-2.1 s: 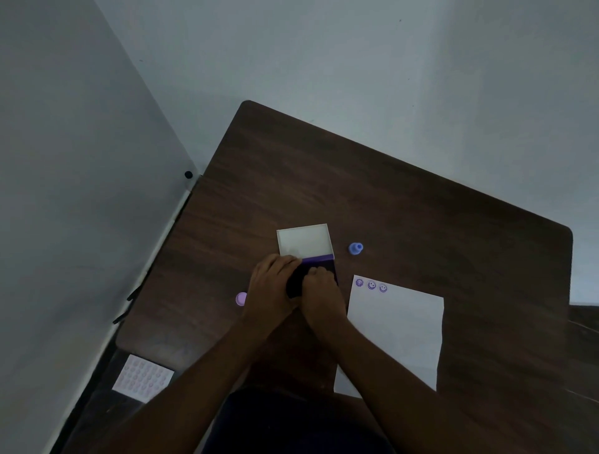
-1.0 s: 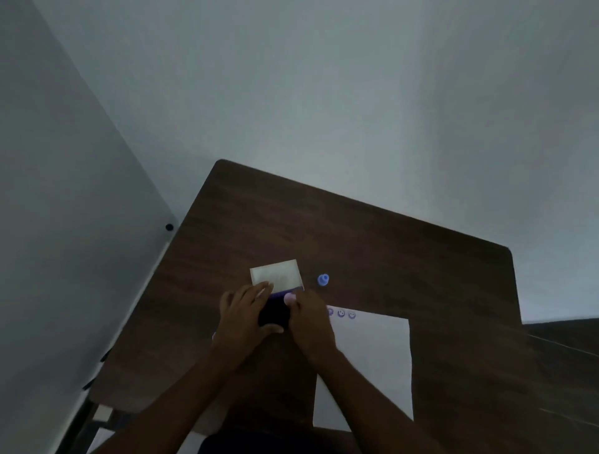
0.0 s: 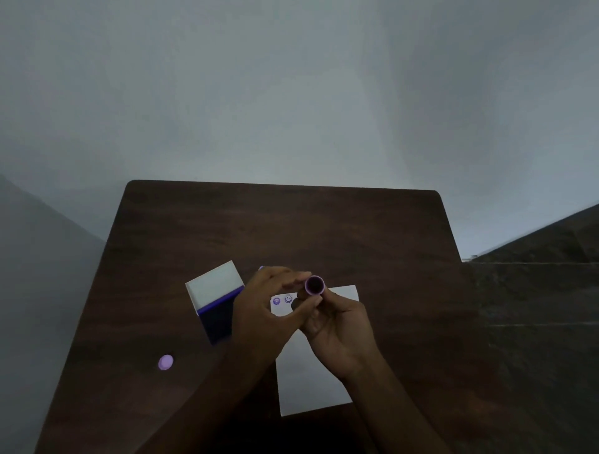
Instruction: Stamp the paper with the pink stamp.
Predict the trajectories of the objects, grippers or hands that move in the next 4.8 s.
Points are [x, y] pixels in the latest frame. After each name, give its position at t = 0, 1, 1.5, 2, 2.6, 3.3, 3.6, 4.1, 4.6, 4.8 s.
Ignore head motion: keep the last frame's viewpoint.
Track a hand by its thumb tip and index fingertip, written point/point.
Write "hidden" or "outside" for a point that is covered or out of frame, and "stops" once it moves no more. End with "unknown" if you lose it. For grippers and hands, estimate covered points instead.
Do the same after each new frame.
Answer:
pink stamp: [314, 286] [313, 293] [313, 295] [313, 294] hidden hidden hidden hidden [326, 300] [327, 308]
left hand: [309, 304]/[290, 278] [309, 328]/[299, 300] [306, 330]/[299, 298] [305, 328]/[295, 306] [306, 331]/[293, 309] [306, 332]/[296, 309] [306, 332]/[295, 312] [307, 335]/[294, 311] [305, 334]/[299, 298] [307, 333]/[300, 299]
right hand: [316, 289]/[298, 281] [307, 290]/[310, 292] [308, 292]/[310, 294] [306, 295]/[312, 296] [294, 308]/[305, 291] [294, 307]/[307, 290] [293, 307]/[306, 290] [292, 307]/[306, 289] [327, 298]/[322, 301] [325, 308]/[322, 313]

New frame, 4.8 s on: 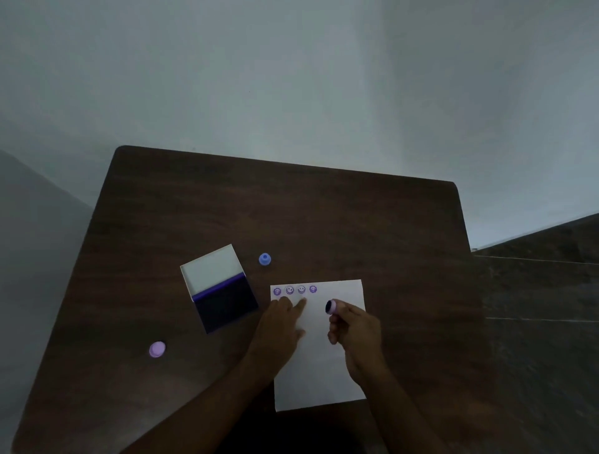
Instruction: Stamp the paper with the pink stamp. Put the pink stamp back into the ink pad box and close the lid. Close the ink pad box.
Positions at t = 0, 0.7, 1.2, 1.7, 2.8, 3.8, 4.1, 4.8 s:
pink stamp: [332, 307] [240, 320] [197, 329] [191, 331] [168, 339] [213, 305] [269, 271] [279, 262]
pink stamp cap: [156, 349] [156, 349] [156, 349] [154, 348] [151, 347] [207, 306] hidden hidden
left hand: [307, 328]/[303, 292] [200, 342]/[206, 329] [164, 363]/[144, 343] [156, 349]/[153, 339] [151, 362]/[152, 342] [204, 321]/[192, 291] [209, 309]/[203, 281] [190, 295]/[187, 274]
right hand: [330, 307]/[327, 312] [244, 322]/[234, 317] [200, 333]/[191, 332] [195, 332]/[185, 329] [168, 342]/[168, 333] [213, 307]/[219, 304] [267, 267]/[272, 275] [276, 259]/[282, 261]

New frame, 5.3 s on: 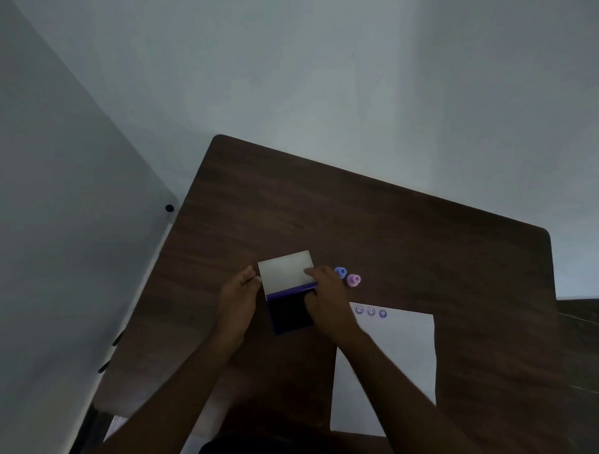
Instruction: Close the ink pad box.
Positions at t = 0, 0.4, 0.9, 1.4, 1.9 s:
ink pad box with hinged lid: [291, 291] [293, 292] [296, 298] [298, 309] [296, 309]
left hand: [257, 278]/[250, 266] [261, 264]/[250, 260] [250, 280]/[254, 270] [260, 318]/[270, 321] [266, 315]/[274, 322]
right hand: [308, 294]/[307, 270] [309, 280]/[310, 253] [324, 281]/[329, 256] [333, 309]/[326, 301] [327, 314]/[321, 307]

